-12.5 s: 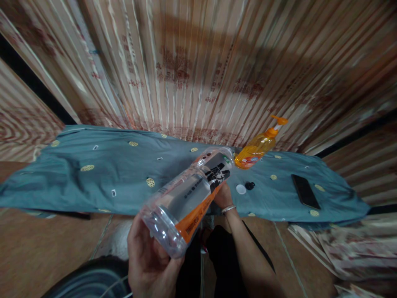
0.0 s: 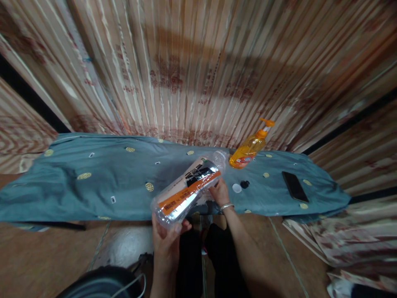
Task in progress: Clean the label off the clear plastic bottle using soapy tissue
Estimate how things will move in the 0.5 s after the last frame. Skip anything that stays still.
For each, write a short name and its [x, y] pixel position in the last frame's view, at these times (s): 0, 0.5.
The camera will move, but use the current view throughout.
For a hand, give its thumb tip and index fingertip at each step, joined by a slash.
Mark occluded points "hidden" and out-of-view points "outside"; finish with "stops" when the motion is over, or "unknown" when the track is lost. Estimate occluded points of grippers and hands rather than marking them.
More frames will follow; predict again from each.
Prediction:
left hand: [182, 219]/[169, 204] [173, 220]/[163, 205]

